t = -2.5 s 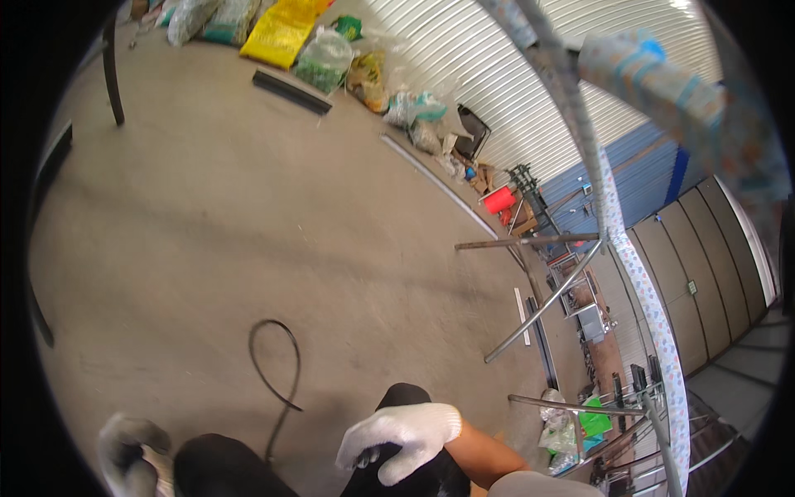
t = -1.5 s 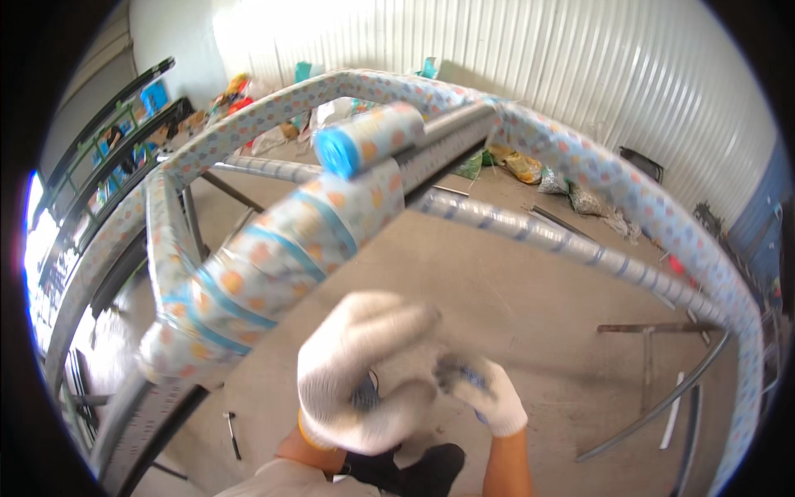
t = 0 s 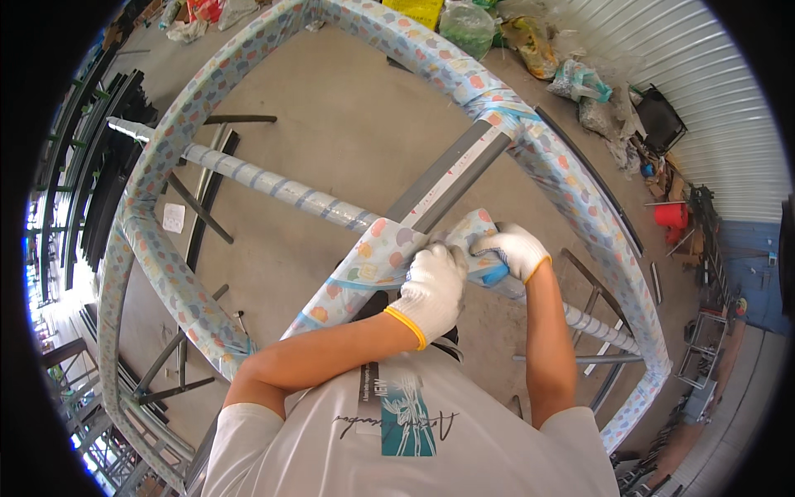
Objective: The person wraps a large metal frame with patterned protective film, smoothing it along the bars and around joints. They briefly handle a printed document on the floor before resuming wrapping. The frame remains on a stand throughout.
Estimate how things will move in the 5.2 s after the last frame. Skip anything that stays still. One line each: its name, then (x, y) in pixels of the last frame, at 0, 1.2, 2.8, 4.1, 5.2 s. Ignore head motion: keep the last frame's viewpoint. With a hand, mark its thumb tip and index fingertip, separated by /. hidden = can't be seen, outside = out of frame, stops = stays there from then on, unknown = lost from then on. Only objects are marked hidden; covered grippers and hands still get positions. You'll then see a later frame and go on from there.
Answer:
roll of patterned protective film with blue edge: (479, 247) (313, 194) hidden (458, 107) (420, 131)
left hand: (456, 308)/(446, 266) (324, 194)/(335, 175) (388, 216)/(395, 214) (464, 108)/(460, 102) (432, 142)/(418, 136)
right hand: (474, 245)/(477, 249) (338, 322)/(324, 318) (417, 228)/(412, 215) (505, 189)/(498, 186) (455, 178)/(446, 175)

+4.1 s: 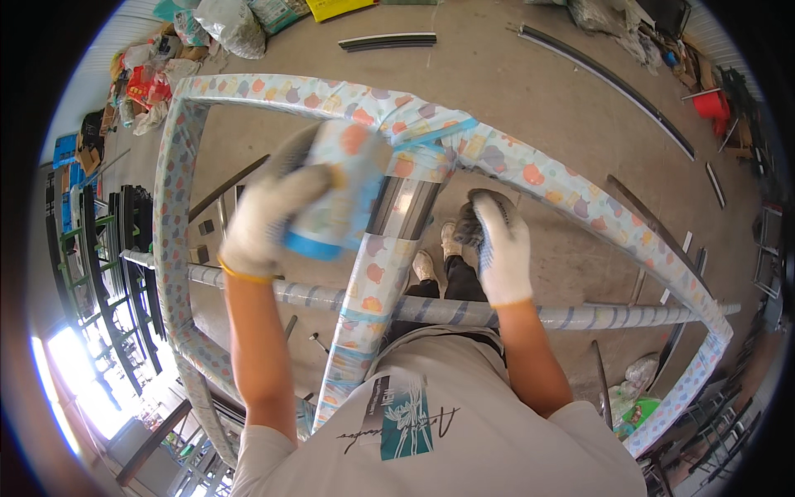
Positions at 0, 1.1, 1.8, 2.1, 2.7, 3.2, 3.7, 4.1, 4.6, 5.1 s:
roll of patterned protective film with blue edge: (329, 193) (355, 175) hidden hidden hidden hidden (388, 449) (367, 473) (359, 462) (393, 427)
left hand: (336, 191)/(352, 152) (375, 177)/(365, 167) (515, 221)/(490, 161) (492, 172)/(479, 123) (481, 164)/(472, 122) (513, 227)/(504, 189) (417, 460)/(373, 454) (384, 486)/(353, 463) (362, 483)/(349, 484) (294, 445)/(298, 434)
right hand: (477, 205)/(472, 197) (431, 185)/(423, 182) (543, 148)/(528, 133) (497, 151)/(492, 139) (439, 157)/(436, 142) (480, 216)/(467, 186) (383, 447)/(369, 431) (386, 486)/(357, 452) (380, 457)/(357, 431) (401, 429)/(387, 407)

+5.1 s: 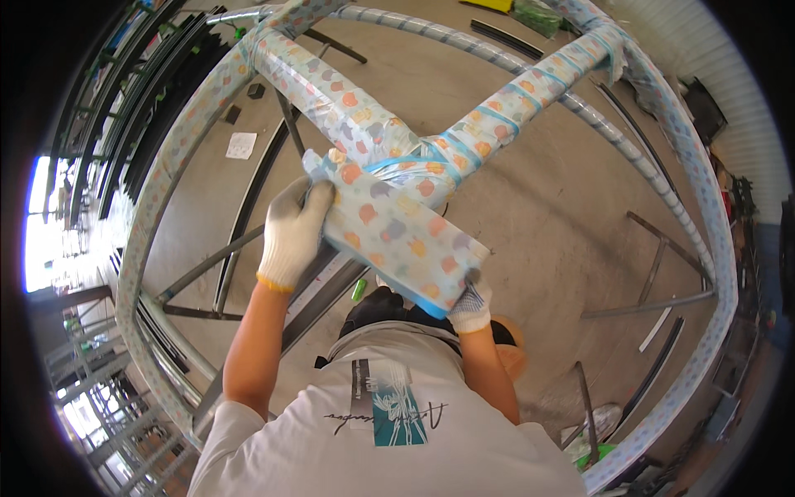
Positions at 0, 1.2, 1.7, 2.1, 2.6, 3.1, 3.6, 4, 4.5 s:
roll of patterned protective film with blue edge: (452, 276) (352, 193) (385, 211) (418, 256) (338, 200) (393, 312) (298, 223) (358, 336) (327, 248)
left hand: (332, 187)/(334, 193) (337, 180)/(360, 186) (372, 269)/(371, 168) (364, 242)/(370, 184) (342, 213)/(340, 201) (359, 310)/(380, 253) (308, 239)/(319, 217) (340, 320)/(357, 282) (309, 274)/(324, 263)
right hand: (475, 270)/(455, 243) (381, 186)/(377, 181) (400, 174)/(392, 164) (435, 244)/(429, 230) (392, 204)/(377, 196) (413, 304)/(414, 264) (393, 250)/(400, 237) (385, 331)/(392, 292) (387, 284)/(391, 276)

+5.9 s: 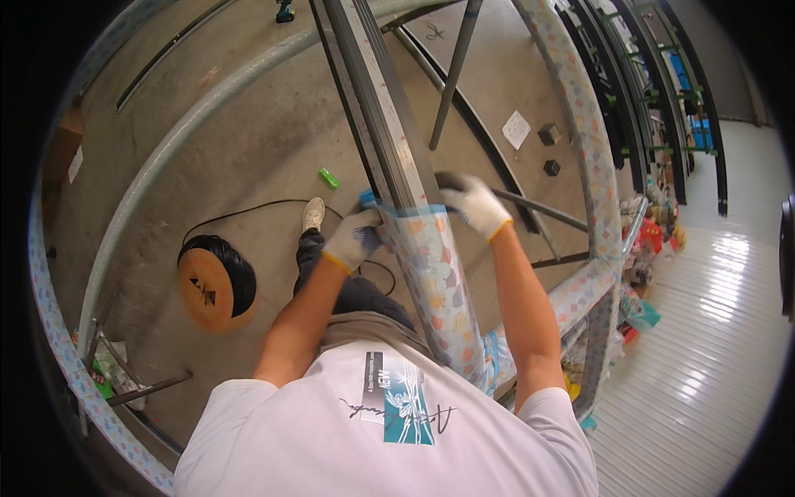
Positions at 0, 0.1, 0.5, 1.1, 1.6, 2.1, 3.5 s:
roll of patterned protective film with blue edge: (371, 214) (381, 210) (443, 191) (354, 186) (439, 138) (346, 151) (342, 53)
left hand: (376, 217)/(386, 203) (393, 203)/(405, 196) (345, 187)/(352, 176) (354, 186)/(365, 173) (322, 154)/(335, 147) (352, 154)/(359, 144) (293, 75)/(316, 77)
right hand: (440, 189)/(436, 175) (425, 195)/(423, 178) (458, 187)/(447, 158) (414, 155)/(409, 149) (448, 121)/(431, 105) (404, 122)/(404, 110) (360, 48)/(369, 24)

